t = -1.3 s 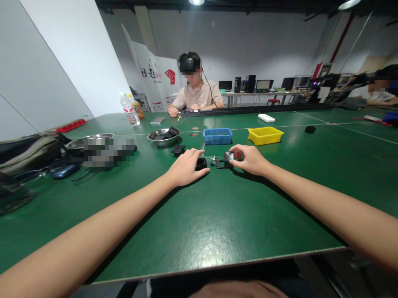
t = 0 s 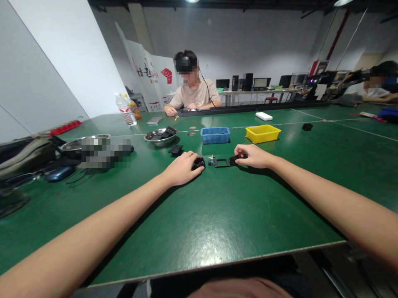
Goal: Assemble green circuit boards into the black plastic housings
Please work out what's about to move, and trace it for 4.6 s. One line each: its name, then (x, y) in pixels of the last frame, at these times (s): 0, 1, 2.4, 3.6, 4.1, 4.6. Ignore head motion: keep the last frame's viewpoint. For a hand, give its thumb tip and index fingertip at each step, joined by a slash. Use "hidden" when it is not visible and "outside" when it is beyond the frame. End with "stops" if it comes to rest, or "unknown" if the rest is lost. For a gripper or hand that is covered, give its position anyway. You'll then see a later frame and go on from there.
right hand: (236, 162)/(238, 158) (235, 159)/(235, 157) (238, 160)/(232, 154) (232, 155)/(233, 154) stops

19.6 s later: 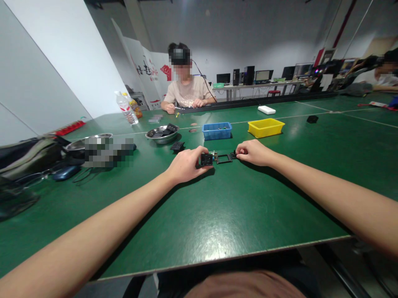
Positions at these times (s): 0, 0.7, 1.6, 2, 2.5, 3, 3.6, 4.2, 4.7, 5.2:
right hand: (238, 156)/(237, 158) (237, 154)/(243, 158) (238, 151)/(238, 154) (238, 151)/(235, 153) (237, 152)/(235, 150) (237, 155)/(233, 151) stops

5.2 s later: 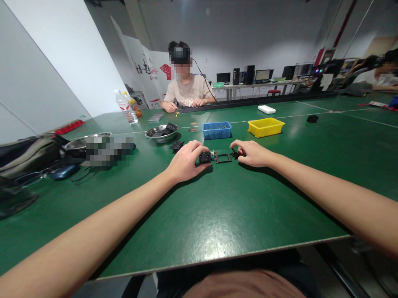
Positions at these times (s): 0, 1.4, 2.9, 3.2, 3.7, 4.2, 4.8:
small green circuit board: (213, 156) (213, 156) (213, 156) (213, 156) (213, 156) (210, 159) (205, 160)
right hand: (240, 158)/(231, 151) (232, 157)/(234, 153) (238, 157)/(235, 151) (239, 156)/(235, 152) (241, 156)/(233, 152) (231, 165)/(225, 162) (233, 161)/(229, 159)

